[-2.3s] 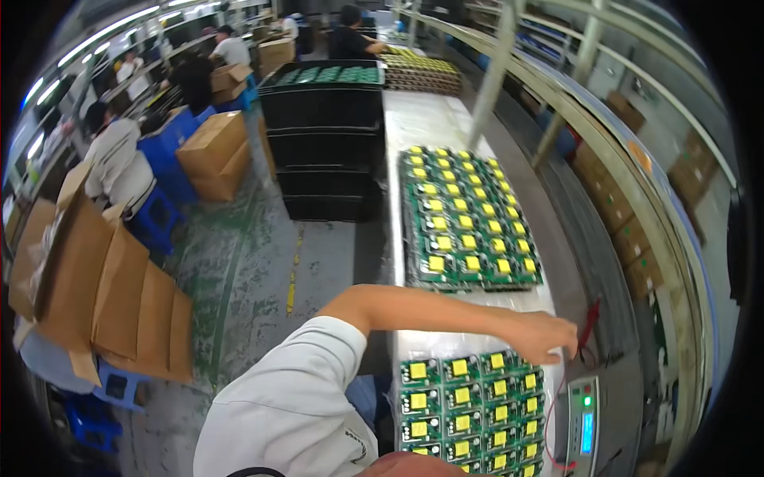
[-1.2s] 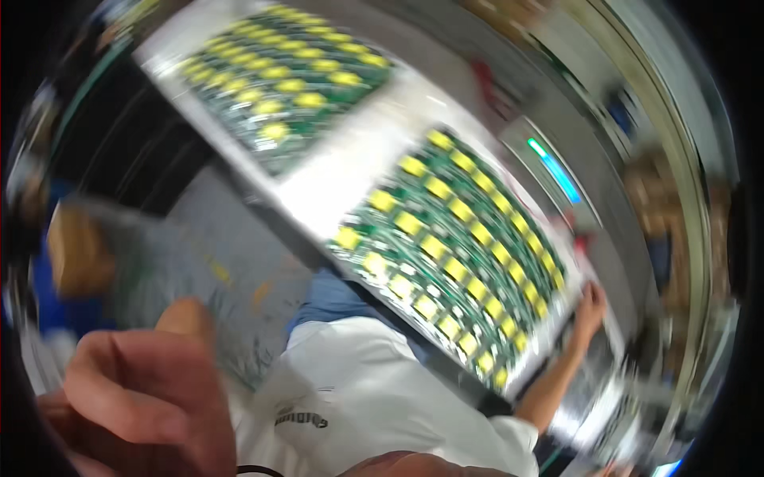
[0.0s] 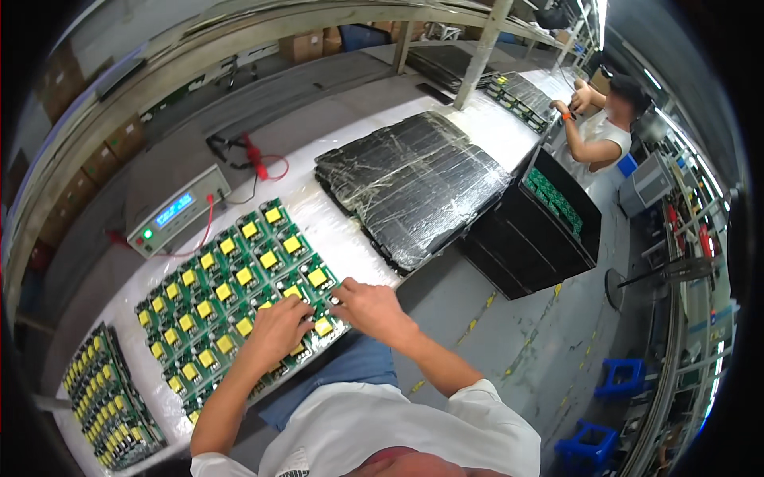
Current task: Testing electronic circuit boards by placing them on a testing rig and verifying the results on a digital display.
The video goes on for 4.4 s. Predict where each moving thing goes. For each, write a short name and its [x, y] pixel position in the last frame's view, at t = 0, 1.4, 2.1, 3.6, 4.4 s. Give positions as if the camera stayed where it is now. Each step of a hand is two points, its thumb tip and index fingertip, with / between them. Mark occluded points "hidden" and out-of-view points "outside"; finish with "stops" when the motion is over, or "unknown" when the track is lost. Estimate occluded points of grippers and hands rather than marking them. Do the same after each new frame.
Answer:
green circuit board with yellow transformer: [343, 305] [441, 114] stops
green circuit board with yellow transformer: [322, 326] [425, 126] [428, 125] [431, 117] [431, 117]
green circuit board with yellow transformer: [296, 348] hidden hidden [296, 347] [431, 139]
green circuit board with yellow transformer: hidden hidden hidden [274, 359] [371, 171]
left hand: [307, 326]/[308, 315] [416, 120]/[412, 119] [417, 119]/[413, 118] [260, 362]/[258, 353] [351, 169]/[351, 164]
right hand: [339, 306]/[340, 296] [432, 115]/[432, 113] [431, 116]/[432, 113] [296, 344]/[290, 339] [426, 129]/[427, 125]

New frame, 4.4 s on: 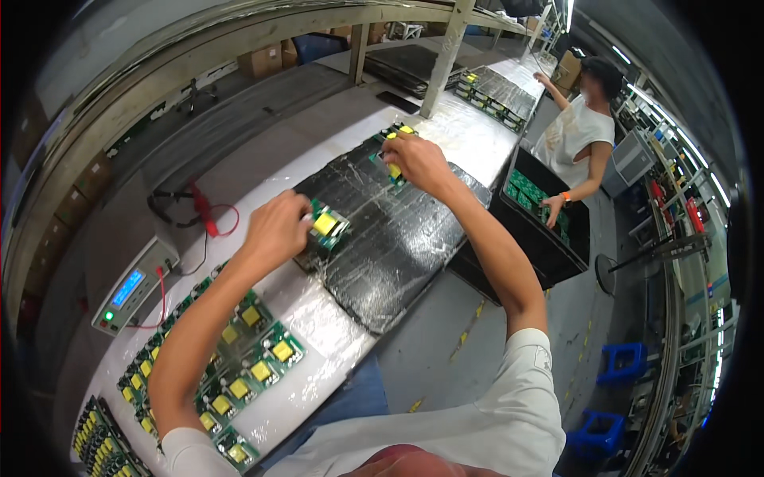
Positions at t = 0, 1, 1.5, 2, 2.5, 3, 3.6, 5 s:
green circuit board with yellow transformer: [394, 169] [374, 154] [377, 156] [380, 145] stops
green circuit board with yellow transformer: [325, 223] [361, 160] stops
green circuit board with yellow transformer: [238, 453] [238, 453] [238, 453] [238, 453] [244, 451] [334, 247] [345, 171] [345, 167]
green circuit board with yellow transformer: hidden hidden hidden [217, 465] [227, 465] [239, 345] [328, 184] [326, 180]
green circuit board with yellow transformer: [185, 474] [185, 474] [185, 474] [185, 474] [185, 474] [185, 474] [185, 474] outside
left hand: [302, 222]/[302, 215] [344, 157]/[342, 155] [338, 164]/[338, 158] [193, 424]/[190, 420] [220, 464]/[215, 456] [225, 335]/[223, 327] [313, 180]/[308, 180] outside
right hand: [387, 157]/[387, 150] [367, 147]/[369, 143] [374, 147]/[374, 139] [307, 393]/[297, 387] [243, 444]/[239, 442] [328, 230]/[325, 218] [337, 164]/[338, 160] [230, 465]/[213, 461]

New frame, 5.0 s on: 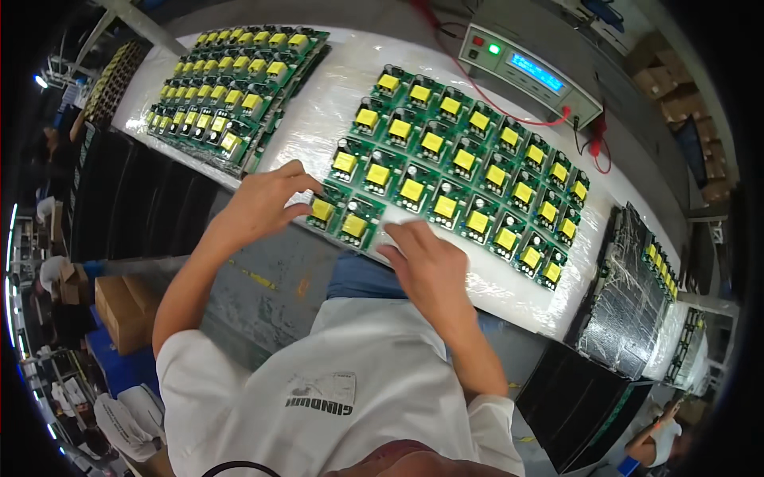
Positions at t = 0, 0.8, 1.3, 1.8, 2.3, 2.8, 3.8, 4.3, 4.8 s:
green circuit board with yellow transformer: [355, 225] [631, 256] [634, 237] [634, 240] [646, 244] stops
green circuit board with yellow transformer: [321, 210] [549, 227] [627, 230] [626, 231] [638, 233] stops
green circuit board with yellow transformer: [553, 272] [553, 272] [553, 272] [553, 272] [553, 272] [540, 270] [659, 314] [660, 312] [667, 322]
green circuit board with yellow transformer: [531, 256] [531, 256] [531, 256] [531, 256] [531, 256] [526, 259] [657, 313] [659, 309] [667, 317]
left hand: [305, 206]/[314, 193] [540, 206]/[545, 196] [625, 214]/[622, 207] [627, 218]/[621, 207] [563, 208]/[557, 200] [516, 241]/[524, 235] [656, 301]/[655, 294] [659, 296]/[658, 290] [626, 253]/[623, 247]
right hand: [392, 249]/[392, 229] [633, 238]/[636, 232] [637, 226]/[637, 224] [636, 228]/[638, 226] [605, 270]/[613, 259] [541, 260]/[550, 253] [661, 307]/[663, 305] [661, 305]/[665, 301] [626, 344]/[633, 340]

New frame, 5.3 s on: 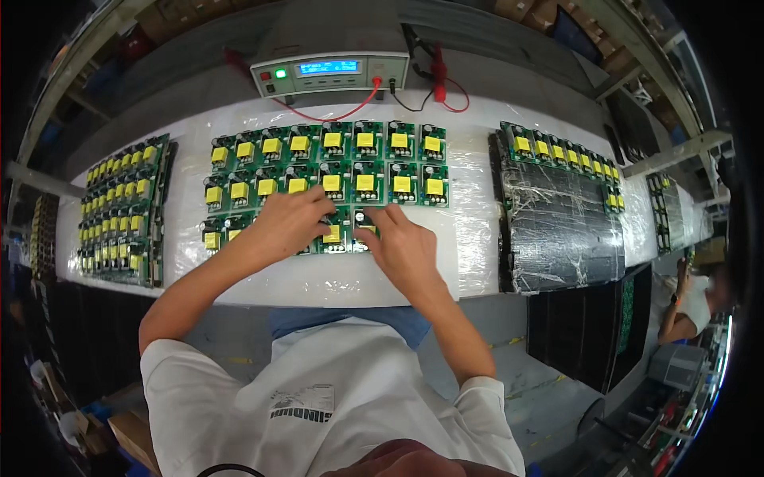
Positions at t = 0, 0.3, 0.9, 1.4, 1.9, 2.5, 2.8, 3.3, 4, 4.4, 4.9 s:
green circuit board with yellow transformer: [366, 230] [366, 236] [595, 194] [591, 191] [590, 191] [604, 195] stops
green circuit board with yellow transformer: [332, 234] [335, 234] [580, 191] [583, 188] [584, 187] [593, 192] stops
green circuit board with yellow transformer: [296, 236] [296, 236] [296, 236] [296, 236] [296, 236] [296, 236] [296, 236] [304, 238] [569, 183] stops
green circuit board with yellow transformer: [265, 238] [265, 238] [265, 238] [265, 238] [265, 238] [265, 238] [265, 238] [272, 239] [555, 187] stops
left hand: [319, 225]/[321, 214] [317, 222]/[320, 214] [572, 179]/[568, 173] [575, 176]/[571, 170] [578, 176]/[575, 169] [392, 174]/[396, 164] [240, 230]/[243, 215] [260, 231]/[264, 220] [547, 172]/[542, 165] stops
right hand: [365, 231]/[370, 213] [369, 226]/[370, 218] [594, 186]/[595, 183] [589, 180]/[589, 177] [589, 182]/[590, 179] [539, 238]/[544, 228] [321, 252]/[316, 236] [307, 231]/[308, 224] [567, 169]/[568, 166] stops

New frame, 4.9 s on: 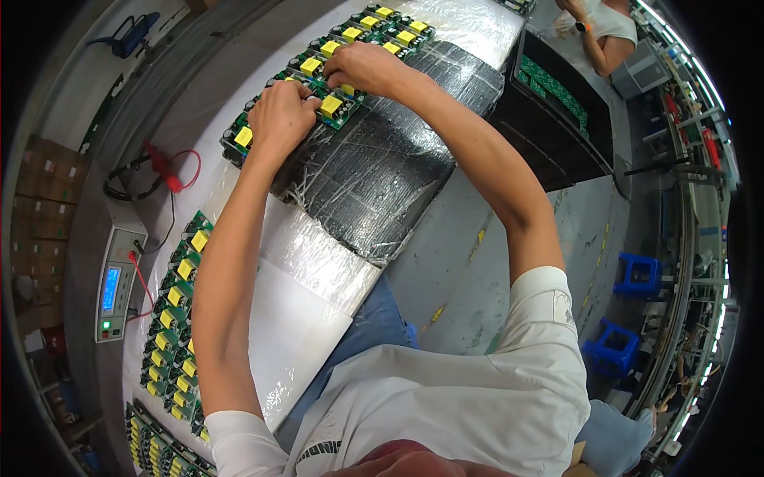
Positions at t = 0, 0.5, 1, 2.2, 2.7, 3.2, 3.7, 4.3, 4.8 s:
green circuit board with yellow transformer: [214, 420] [214, 420] [214, 420] [308, 148] [305, 134] [311, 127] stops
green circuit board with yellow transformer: hidden hidden [205, 438] [262, 226] [289, 157] stops
green circuit board with yellow transformer: [236, 267] [236, 267] [236, 267] hidden hidden hidden [256, 242] [347, 174] [445, 56]
green circuit board with yellow transformer: [222, 292] [222, 292] [222, 292] [222, 292] [222, 292] [222, 292] [222, 292] [281, 248] [440, 69]
left hand: [309, 103]/[300, 103] [299, 109]/[290, 101] [193, 432]/[185, 427] [240, 230]/[231, 224] [268, 160]/[259, 162] [277, 185]/[254, 156] [203, 304]/[195, 292] [260, 247]/[253, 237] [421, 65]/[410, 65]
right hand: [333, 82]/[334, 76] [338, 85]/[342, 69] [248, 384]/[233, 382] [294, 136]/[291, 126] [298, 123]/[297, 123] [313, 137]/[299, 115] [242, 245]/[241, 229] [345, 172]/[332, 158] [450, 48]/[448, 45]

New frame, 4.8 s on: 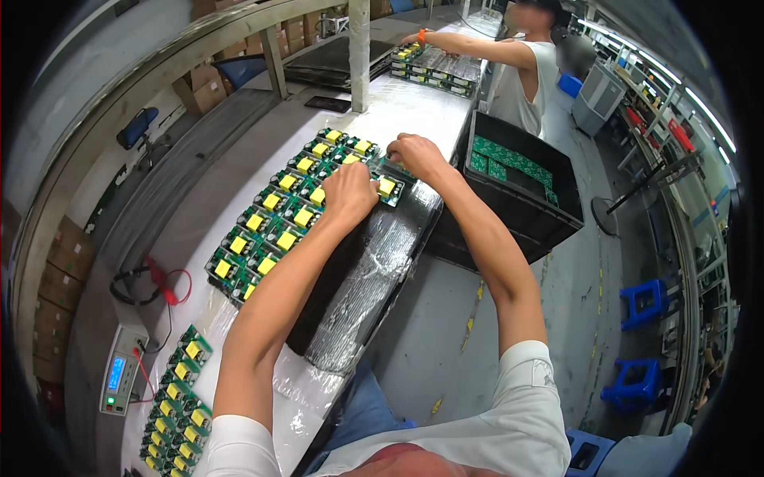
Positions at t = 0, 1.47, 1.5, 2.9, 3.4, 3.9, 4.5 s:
green circuit board with yellow transformer: [200, 415] [200, 415] [200, 415] [377, 204] [370, 193] stops
green circuit board with yellow transformer: [199, 417] [199, 417] [199, 417] [361, 232] [357, 209] stops
left hand: [370, 184]/[361, 185] [182, 457]/[179, 452] [181, 463]/[177, 458] [342, 232]/[336, 229] [344, 211]/[337, 211] [287, 288]/[285, 280] outside/[179, 472]
right hand: [397, 159]/[395, 155] [250, 435]/[237, 429] [238, 440]/[224, 433] [369, 196]/[367, 188] [363, 190]/[362, 186] [359, 251]/[353, 238] [201, 450]/[190, 439]

